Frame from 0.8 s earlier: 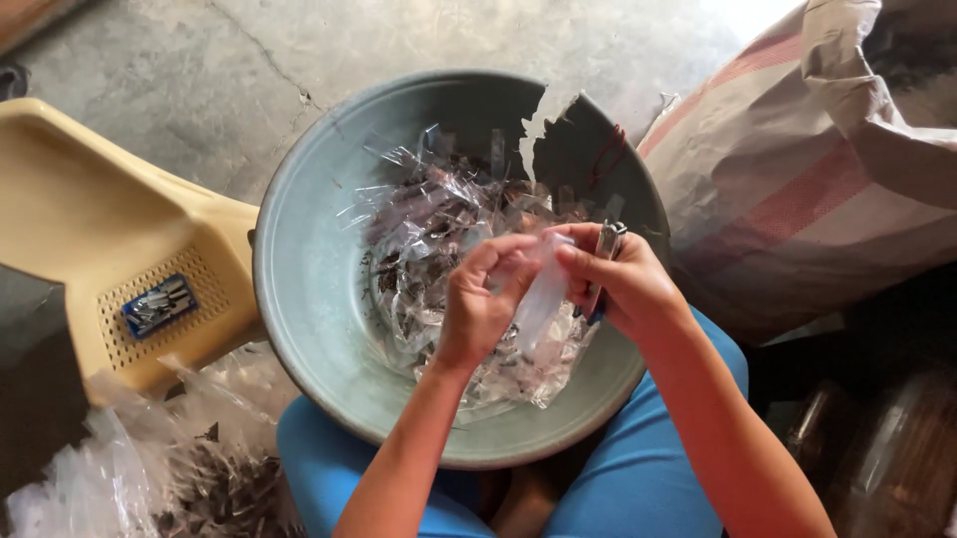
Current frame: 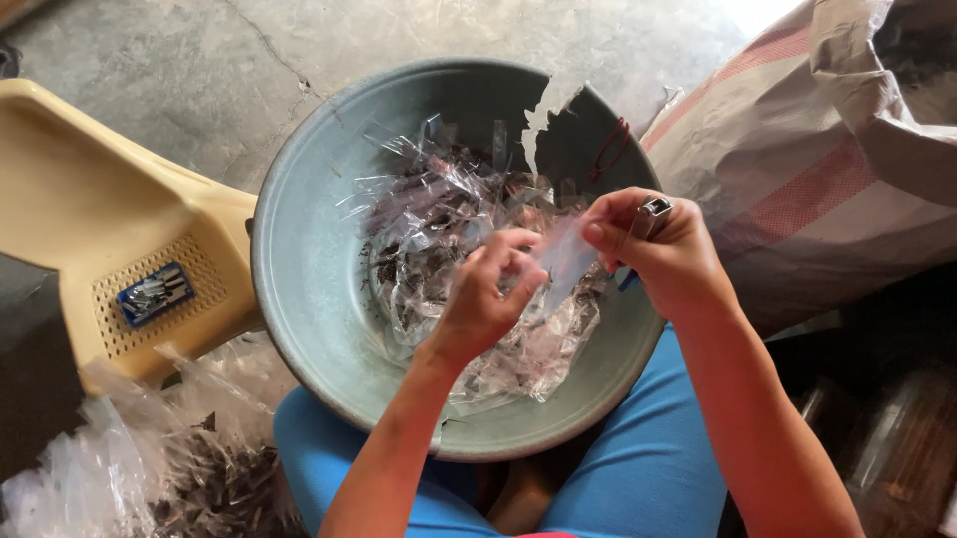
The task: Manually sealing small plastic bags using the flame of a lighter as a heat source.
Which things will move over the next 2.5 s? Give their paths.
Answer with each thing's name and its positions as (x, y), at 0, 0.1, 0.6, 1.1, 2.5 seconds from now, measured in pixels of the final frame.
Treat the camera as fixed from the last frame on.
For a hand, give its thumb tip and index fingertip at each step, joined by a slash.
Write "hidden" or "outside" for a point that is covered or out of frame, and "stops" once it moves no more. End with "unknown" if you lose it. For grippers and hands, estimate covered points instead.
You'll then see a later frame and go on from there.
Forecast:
small clear plastic bag: (565, 257) (568, 257) (552, 283) (566, 254) hidden
blue lighter with metal top: (640, 242) (651, 231) (617, 250) (647, 226) hidden
left hand: (548, 276)/(537, 257) (536, 277)/(536, 265) (602, 326)/(582, 244) (553, 275)/(564, 310) outside
right hand: (583, 232)/(593, 220) (596, 222)/(606, 211) (565, 281)/(574, 266) (607, 192)/(615, 167) (517, 357)/(515, 363)

